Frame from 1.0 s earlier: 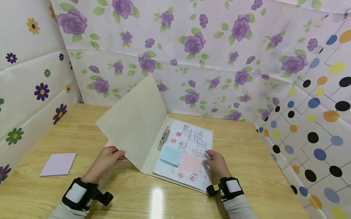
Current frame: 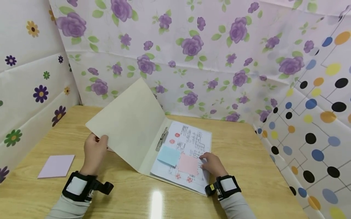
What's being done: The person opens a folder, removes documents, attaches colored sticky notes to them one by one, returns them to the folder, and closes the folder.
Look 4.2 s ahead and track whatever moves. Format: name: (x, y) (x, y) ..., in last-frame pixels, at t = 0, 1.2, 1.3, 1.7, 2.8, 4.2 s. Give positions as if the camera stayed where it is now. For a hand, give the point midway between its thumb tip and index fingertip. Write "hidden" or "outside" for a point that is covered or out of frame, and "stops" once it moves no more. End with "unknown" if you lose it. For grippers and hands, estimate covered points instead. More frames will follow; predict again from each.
cream clip folder: (154, 140) (152, 140) (153, 140) (153, 139) (149, 153) (149, 151)
left hand: (106, 133) (112, 125) (116, 124) (133, 124) (131, 146) (161, 137)
right hand: (198, 161) (198, 161) (198, 161) (198, 161) (198, 169) (198, 170)

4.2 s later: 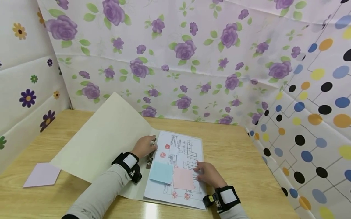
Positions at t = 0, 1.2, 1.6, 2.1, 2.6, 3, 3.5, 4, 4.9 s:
left hand: (155, 141) (150, 152) (147, 160) (144, 168) (145, 169) (146, 168) (146, 167) (142, 146) (96, 134)

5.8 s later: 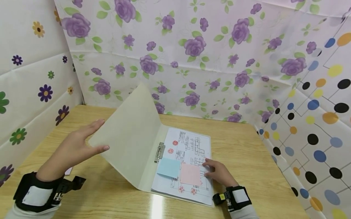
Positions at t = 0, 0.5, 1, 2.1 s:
cream clip folder: (155, 151) (162, 154) (174, 160) (185, 159)
left hand: (108, 132) (134, 148) (147, 163) (154, 176)
right hand: (201, 168) (206, 158) (214, 154) (219, 157)

